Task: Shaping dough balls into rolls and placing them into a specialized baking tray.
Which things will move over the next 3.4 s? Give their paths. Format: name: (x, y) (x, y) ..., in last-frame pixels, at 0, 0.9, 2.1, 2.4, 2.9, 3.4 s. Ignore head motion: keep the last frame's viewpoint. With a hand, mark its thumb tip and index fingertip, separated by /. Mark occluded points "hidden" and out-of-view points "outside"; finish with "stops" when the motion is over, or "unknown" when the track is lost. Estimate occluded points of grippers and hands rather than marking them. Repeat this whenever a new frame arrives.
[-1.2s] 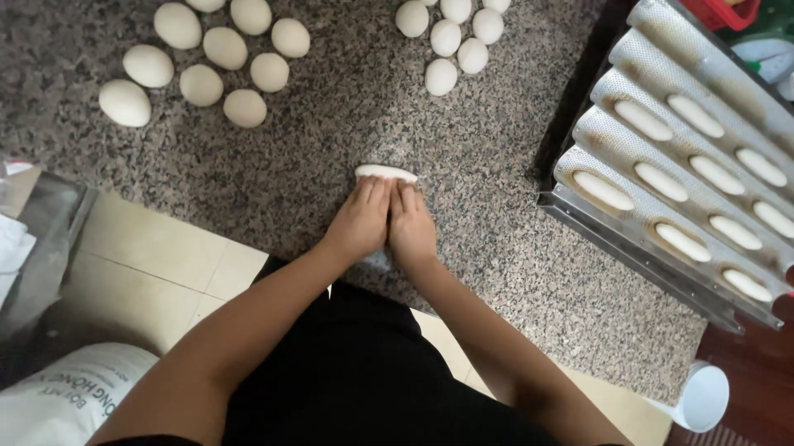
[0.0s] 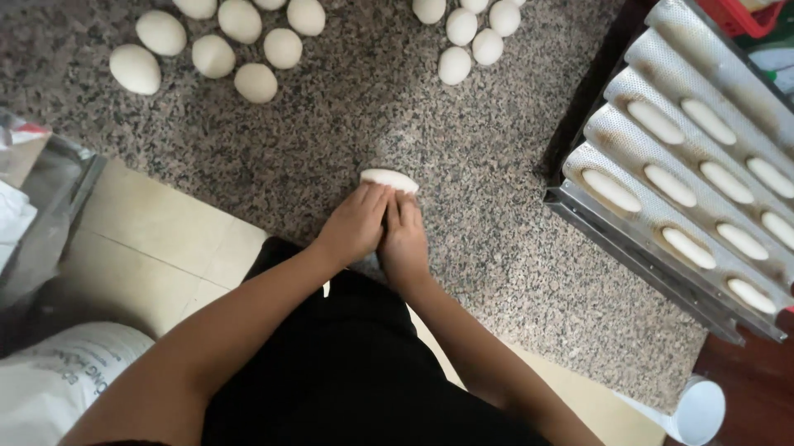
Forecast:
white dough roll: (390, 182) (390, 189) hidden hidden (394, 230) (402, 279)
left hand: (381, 217)/(389, 188) (386, 192)/(383, 176) (427, 159)/(411, 105) (399, 217)/(403, 176) (376, 277)/(386, 226) (370, 278)/(386, 260)
right hand: (387, 221)/(392, 189) (395, 199)/(396, 176) (415, 146)/(443, 115) (393, 224)/(405, 186) (384, 270)/(406, 225) (419, 298)/(422, 284)

